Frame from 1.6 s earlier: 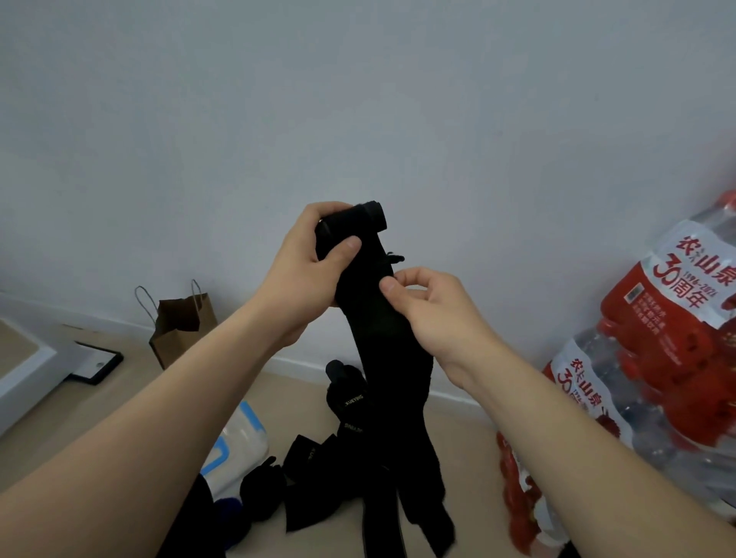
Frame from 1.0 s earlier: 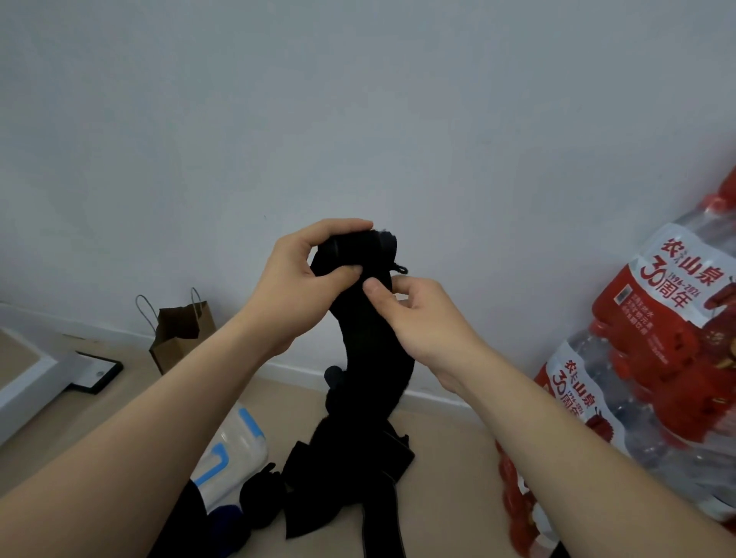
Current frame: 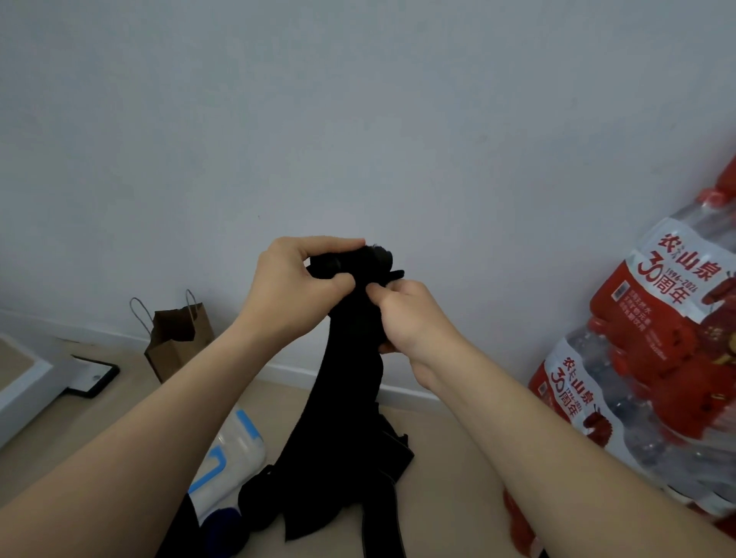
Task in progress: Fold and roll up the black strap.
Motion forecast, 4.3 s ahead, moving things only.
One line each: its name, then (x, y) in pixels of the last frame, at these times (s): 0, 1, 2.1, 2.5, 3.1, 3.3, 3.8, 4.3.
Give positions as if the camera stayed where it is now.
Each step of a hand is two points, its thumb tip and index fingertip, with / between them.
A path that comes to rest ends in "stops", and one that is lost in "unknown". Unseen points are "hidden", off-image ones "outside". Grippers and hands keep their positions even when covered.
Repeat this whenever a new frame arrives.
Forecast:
black wrap strap with logo: (354, 322) (372, 324) (370, 317) (361, 325) (375, 331) (374, 324) (409, 326) (389, 292)
left hand: (341, 275)/(363, 241) (366, 276)/(370, 275) (369, 271)/(370, 267) (364, 304)/(362, 264) (362, 283)/(375, 255) (357, 289)/(365, 256) (369, 309)/(379, 302) (364, 311)/(379, 285)
right hand: (372, 285)/(360, 299) (392, 264)/(385, 268) (388, 272)/(371, 270) (381, 266)/(364, 284) (380, 304)/(395, 268) (375, 313)/(399, 268) (412, 280)/(404, 271) (453, 251)/(423, 249)

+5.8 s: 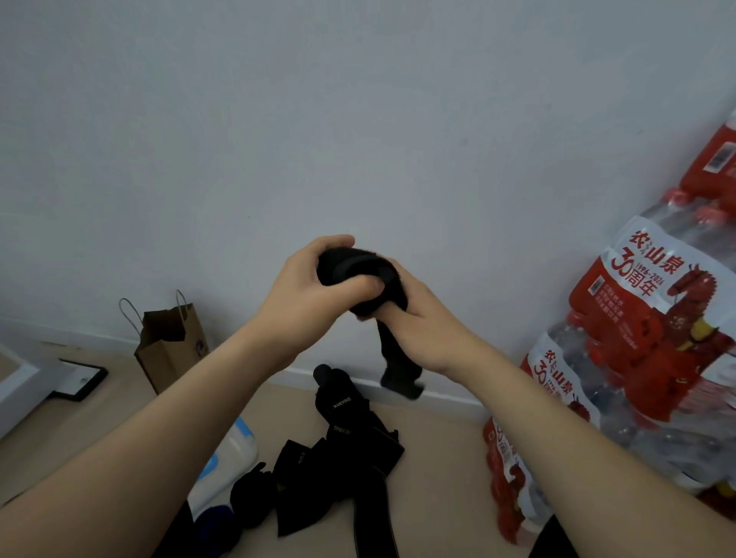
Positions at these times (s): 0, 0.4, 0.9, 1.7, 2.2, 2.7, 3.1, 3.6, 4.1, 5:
black wrap strap with logo: (366, 285) (356, 273) (367, 289) (388, 317) (383, 308) (374, 297) (371, 297) (342, 366) (268, 487) outside
black strap with grey edges: (374, 518) (374, 518) (374, 518) (374, 518) (374, 518) (374, 518) (374, 518) (374, 518) (374, 518) (370, 552)
left hand: (373, 285)/(353, 244) (355, 245)/(368, 269) (354, 267)/(350, 244) (391, 322)/(391, 294) (382, 277)/(375, 257) (379, 281)/(373, 289) (363, 291)/(362, 267) (346, 394)/(348, 345) (269, 523)/(280, 470) outside/(288, 554)
right hand: (375, 300)/(360, 261) (332, 298)/(354, 271) (367, 315)/(371, 297) (397, 291)/(389, 286) (379, 283)/(360, 276) (378, 268)/(378, 272) (384, 278)/(390, 261) (368, 331)/(344, 365) (320, 462)/(339, 470) outside

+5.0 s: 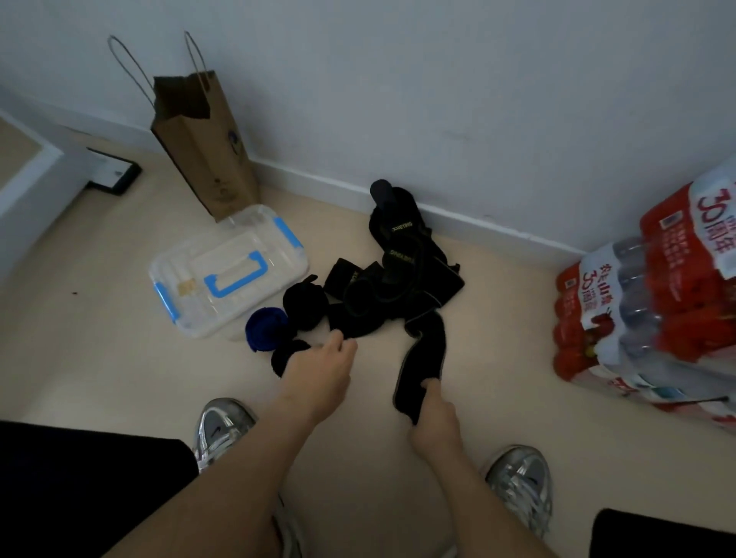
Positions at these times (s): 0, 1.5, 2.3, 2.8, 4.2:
black strap with grey edges: (421, 366) (411, 462) (445, 412) (445, 412) (453, 370)
black strap with grey edges: hidden (439, 332) (433, 332) (508, 218) (414, 484)
left hand: (340, 366)/(343, 357) (406, 416)/(384, 421) (388, 395)/(393, 348) (404, 356)/(412, 322) (489, 312)/(494, 315)
right hand: (422, 430)/(425, 386) (453, 399)/(443, 374) (430, 369)/(461, 328) (489, 230)/(539, 191) (475, 352)/(459, 346)

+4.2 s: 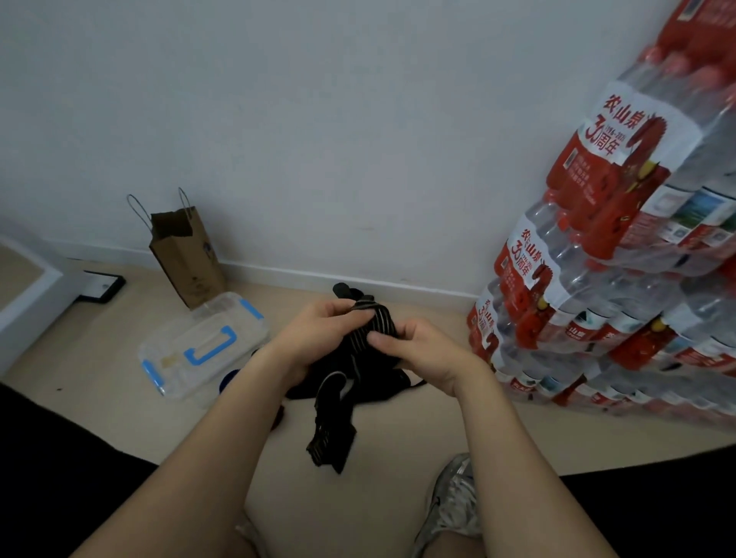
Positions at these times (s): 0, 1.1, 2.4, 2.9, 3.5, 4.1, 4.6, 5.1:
black strap with grey edges: (359, 357) (355, 321) (323, 182) (336, 192) (303, 178) (356, 209) (354, 164) (333, 204)
black strap with grey edges: (336, 420) (426, 357) (404, 194) (375, 193) (397, 201) (416, 176) (393, 199) (424, 180)
left hand: (369, 314)/(377, 320) (361, 282)/(366, 244) (332, 126)/(320, 125) (322, 127)/(318, 128) (313, 147)/(295, 153) (339, 142)/(348, 145) (351, 126)/(364, 127) (348, 105)/(353, 132)
right hand: (369, 342)/(366, 347) (385, 274)/(373, 274) (393, 120)/(394, 110) (372, 208)/(355, 199) (369, 166)/(374, 167) (439, 177)/(459, 167) (393, 120)/(383, 140) (419, 106)/(418, 107)

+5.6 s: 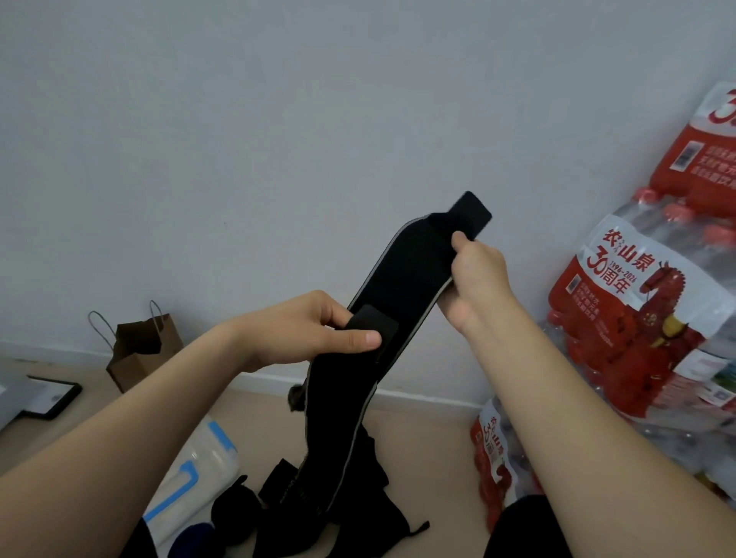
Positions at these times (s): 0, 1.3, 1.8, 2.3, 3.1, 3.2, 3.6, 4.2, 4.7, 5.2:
black strap with grey edges: (338, 408) (318, 379) (348, 352) (356, 373) (404, 340) (419, 320) (417, 341) (385, 303) (379, 407) (376, 392)
black strap with grey edges: (407, 276) (387, 263) (352, 242) (326, 333) (296, 384) (297, 391) (372, 385) (337, 519) outside outside
left hand: (377, 335)/(365, 359) (342, 283)/(343, 290) (339, 264)/(335, 275) (343, 270)/(341, 279) (326, 272)/(334, 295) (325, 284)/(316, 310) (377, 328)/(376, 322) (367, 425)/(374, 409) (331, 307)/(362, 312) (358, 283)/(356, 259)
right hand: (449, 241)/(436, 233) (379, 284)/(362, 265) (348, 291)/(342, 256) (343, 280)/(343, 303) (375, 288)/(360, 308) (391, 287)/(376, 300) (389, 304)/(379, 322) (443, 272)/(436, 225) (395, 317)/(377, 302) (384, 284)/(379, 266)

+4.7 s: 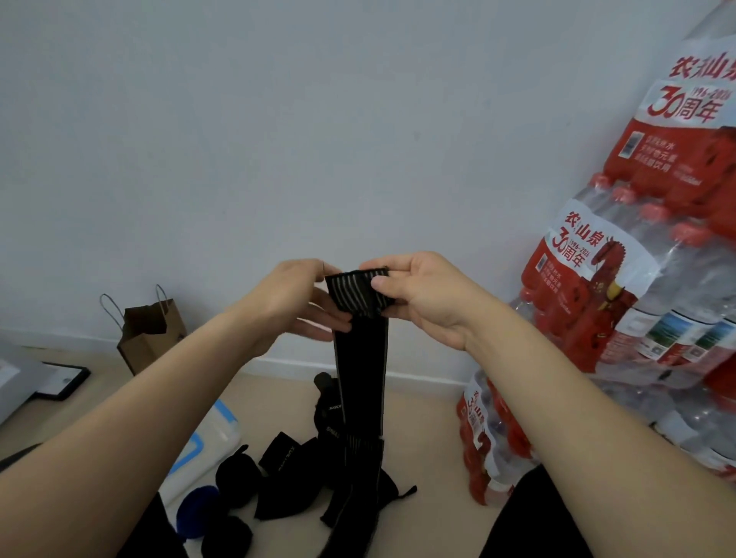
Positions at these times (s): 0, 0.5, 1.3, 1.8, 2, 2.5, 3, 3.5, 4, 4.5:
black strap with grey edges: (362, 362) (359, 348) (353, 337) (349, 336) (345, 337) (346, 342) (347, 340) (343, 330) (348, 335) (354, 336)
black strap with grey edges: (357, 506) (354, 493) (349, 481) (348, 479) (346, 479) (344, 494) (346, 494) (341, 479) stops
left hand: (320, 278)/(348, 283) (343, 255)/(341, 235) (331, 241)/(345, 230) (339, 255)/(337, 243) (336, 257)/(331, 258) (341, 256)/(340, 238) (345, 253)/(330, 251) (339, 249)/(339, 240) (344, 257)/(342, 250) (344, 243)/(339, 266)
right hand: (376, 285)/(360, 273) (366, 256)/(361, 241) (356, 240)/(357, 230) (355, 253)/(355, 241) (356, 257)/(354, 249) (355, 248)/(357, 240) (358, 257)/(354, 241) (347, 257)/(346, 242) (354, 263)/(355, 244) (357, 258)/(354, 244)

